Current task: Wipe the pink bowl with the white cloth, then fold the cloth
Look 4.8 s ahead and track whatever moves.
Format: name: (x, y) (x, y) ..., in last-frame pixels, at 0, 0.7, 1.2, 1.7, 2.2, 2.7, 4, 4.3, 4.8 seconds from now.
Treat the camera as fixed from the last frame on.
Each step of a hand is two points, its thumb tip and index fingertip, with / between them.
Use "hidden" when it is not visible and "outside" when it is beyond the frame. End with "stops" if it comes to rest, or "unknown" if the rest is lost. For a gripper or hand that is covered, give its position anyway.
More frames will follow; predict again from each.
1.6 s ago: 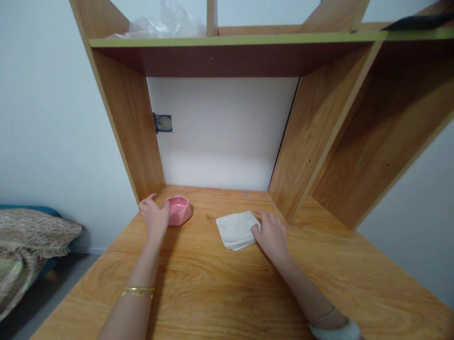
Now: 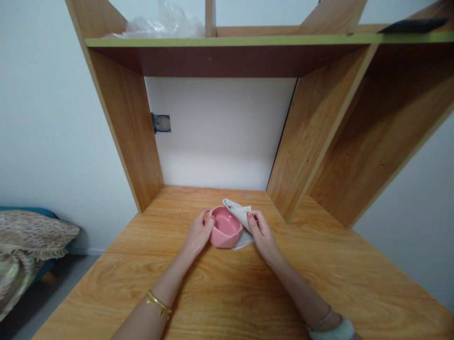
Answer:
pink bowl: (226, 228) (230, 224) (234, 219) (236, 217) (233, 225) (232, 221) (231, 222) (236, 214) (235, 214)
white cloth: (242, 219) (243, 233) (247, 232) (247, 234) (249, 234) (247, 236) (245, 239) (247, 233) (246, 238)
left hand: (212, 218)/(216, 213) (232, 227)/(227, 211) (241, 239)/(217, 205) (242, 241)/(229, 219) (237, 243)/(227, 215) (235, 232)/(219, 208) (234, 234)/(220, 212) (241, 235)/(219, 207) (240, 238)/(226, 216)
right hand: (250, 215)/(245, 219) (237, 230)/(245, 210) (249, 223)/(251, 211) (238, 223)/(247, 211) (246, 224)/(258, 204) (250, 225)/(255, 204) (245, 227)/(250, 206) (250, 221)/(258, 205) (242, 223)/(250, 209)

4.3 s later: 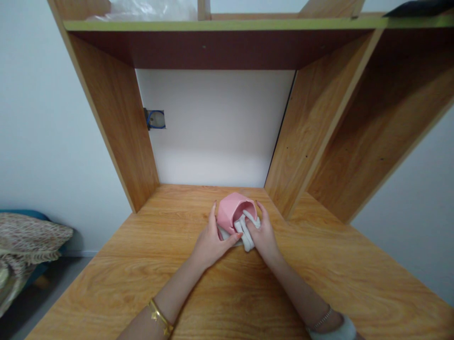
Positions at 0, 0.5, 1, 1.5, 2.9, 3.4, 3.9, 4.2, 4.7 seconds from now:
pink bowl: (234, 212) (233, 212) (234, 216) (232, 220) (232, 222) (237, 211) (234, 215) (233, 217) (228, 222)
left hand: (239, 234)/(216, 205) (238, 237)/(223, 214) (237, 240)/(225, 213) (235, 239)/(226, 214) (233, 239)/(223, 211) (242, 239)/(219, 205) (239, 240)/(224, 217) (237, 240)/(224, 213) (232, 233)/(217, 209)
right hand: (248, 218)/(256, 202) (240, 220)/(248, 206) (243, 220)/(256, 200) (244, 223)/(249, 204) (245, 224)/(253, 200) (249, 218)/(255, 201) (238, 220)/(249, 205) (242, 220)/(254, 203) (243, 225)/(246, 204)

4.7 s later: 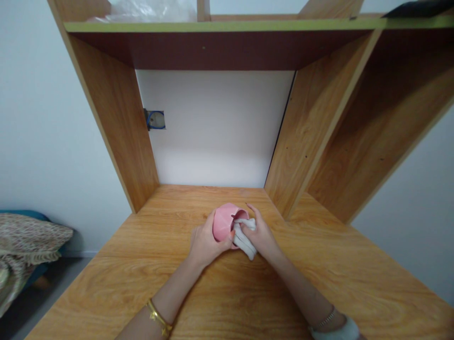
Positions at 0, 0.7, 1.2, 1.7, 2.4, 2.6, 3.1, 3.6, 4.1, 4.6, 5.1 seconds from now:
pink bowl: (228, 222) (232, 212) (228, 215) (228, 222) (236, 209) (236, 209) (232, 217) (228, 220) (237, 211) (234, 215) (228, 221)
left hand: (231, 234)/(217, 210) (237, 233)/(224, 218) (234, 230)/(221, 214) (233, 234)/(221, 214) (237, 233)/(217, 204) (239, 235)/(224, 213) (237, 237)/(224, 216) (230, 232)/(221, 212) (240, 240)/(219, 205) (237, 238)/(223, 210) (230, 235)/(218, 210)
right hand: (243, 225)/(246, 205) (242, 220)/(247, 206) (238, 222)/(245, 206) (242, 224)/(249, 202) (246, 218)/(249, 203) (243, 217)/(245, 208) (239, 222)/(249, 205) (244, 223)/(246, 203) (248, 215)/(255, 199) (241, 220)/(254, 201) (241, 223)/(250, 201)

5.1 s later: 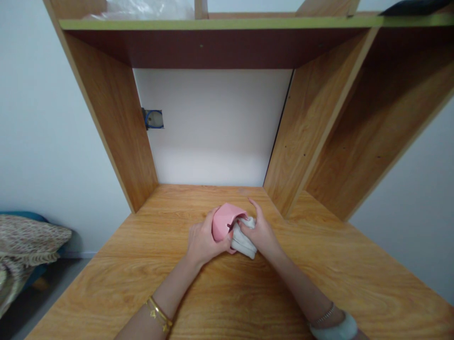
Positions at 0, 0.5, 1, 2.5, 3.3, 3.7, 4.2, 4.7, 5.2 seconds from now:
pink bowl: (227, 220) (234, 210) (231, 211) (232, 212) (229, 214) (233, 209) (230, 216) (228, 221) (233, 208)
left hand: (229, 234)/(218, 209) (235, 230)/(213, 201) (233, 230)/(217, 207) (235, 228)/(223, 211) (224, 221)/(214, 204) (236, 232)/(220, 207) (233, 234)/(220, 209) (229, 231)/(219, 209) (235, 230)/(222, 209)

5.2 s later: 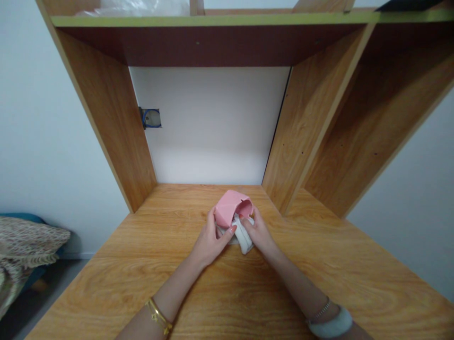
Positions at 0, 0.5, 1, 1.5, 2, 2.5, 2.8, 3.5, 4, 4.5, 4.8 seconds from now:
pink bowl: (232, 207) (230, 212) (228, 218) (227, 213) (231, 207) (228, 220) (229, 216) (228, 211) (230, 213) (224, 216) (218, 216)
left hand: (234, 229)/(221, 208) (233, 230)/(219, 211) (230, 230)/(217, 210) (223, 219)/(209, 199) (235, 226)/(223, 211) (231, 234)/(219, 214) (230, 228)/(217, 204) (229, 231)/(215, 207) (231, 233)/(216, 205) (221, 226)/(214, 210) (209, 214)/(210, 219)
right hand: (241, 216)/(243, 205) (232, 224)/(239, 212) (238, 223)/(246, 201) (241, 221)/(248, 198) (238, 217)/(242, 203) (237, 225)/(244, 199) (244, 219)/(248, 197) (230, 223)/(234, 209) (230, 225)/(238, 210) (239, 221)/(247, 201) (239, 219)/(243, 210)

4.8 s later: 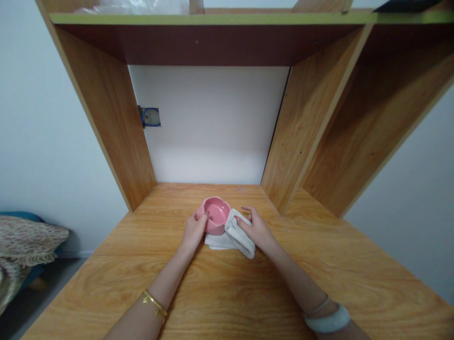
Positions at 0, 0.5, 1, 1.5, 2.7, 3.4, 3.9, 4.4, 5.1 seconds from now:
pink bowl: (216, 214) (212, 209) (222, 215) (228, 215) (263, 209) stops
white cloth: (236, 236) (226, 245) (230, 248) (230, 248) (235, 245) (234, 245) (226, 244) (220, 237) (224, 228)
left hand: (207, 213)/(209, 217) (202, 208)/(200, 222) (215, 213)/(213, 225) (225, 221)/(220, 211) (229, 239)/(227, 229) (227, 231)/(227, 230) (208, 228)/(206, 223) (198, 224)/(202, 222) (196, 222)/(199, 214)
right hand: (237, 218)/(241, 209) (232, 230)/(233, 233) (235, 215)/(232, 211) (242, 219)/(236, 211) (277, 207)/(275, 200) (275, 204)/(277, 201) (223, 237)/(225, 232) (237, 229)/(228, 218) (256, 212)/(257, 198)

